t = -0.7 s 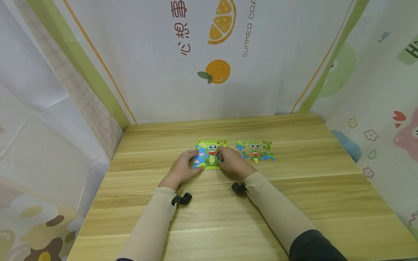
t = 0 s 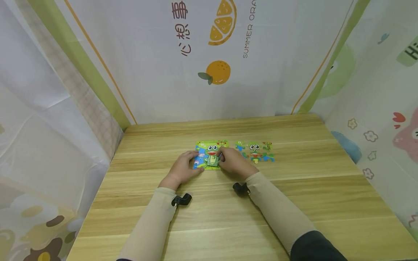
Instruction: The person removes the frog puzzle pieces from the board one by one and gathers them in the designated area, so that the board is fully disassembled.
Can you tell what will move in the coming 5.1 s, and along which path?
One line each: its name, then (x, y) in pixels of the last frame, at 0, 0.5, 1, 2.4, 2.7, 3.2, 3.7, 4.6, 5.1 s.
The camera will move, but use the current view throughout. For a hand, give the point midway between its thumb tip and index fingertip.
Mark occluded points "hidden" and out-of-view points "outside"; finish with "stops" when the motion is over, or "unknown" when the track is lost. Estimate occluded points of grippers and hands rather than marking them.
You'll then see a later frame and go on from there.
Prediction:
frog belly puzzle piece: (213, 160) (221, 159) (233, 160) (257, 168) (257, 168) (257, 168) (257, 168) (256, 169) hidden
right hand: (215, 160) (223, 159) (236, 160) (261, 168) (261, 168) (260, 169) (260, 169) (254, 164) (234, 162)

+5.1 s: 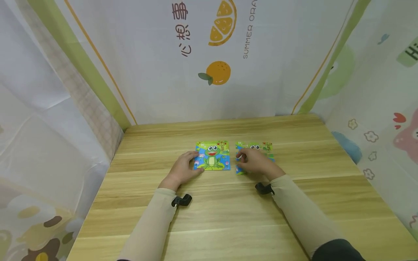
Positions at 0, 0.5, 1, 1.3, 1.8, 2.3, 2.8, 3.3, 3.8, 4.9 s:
blue and green corner puzzle piece: (224, 166) (224, 166) (223, 166) (223, 166) (223, 165) (222, 163) (222, 162) (225, 162) (237, 162) (273, 168)
right hand: (234, 162) (223, 162) (221, 164) (222, 164) (221, 163) (222, 161) (222, 161) (224, 159) (238, 159) (274, 165)

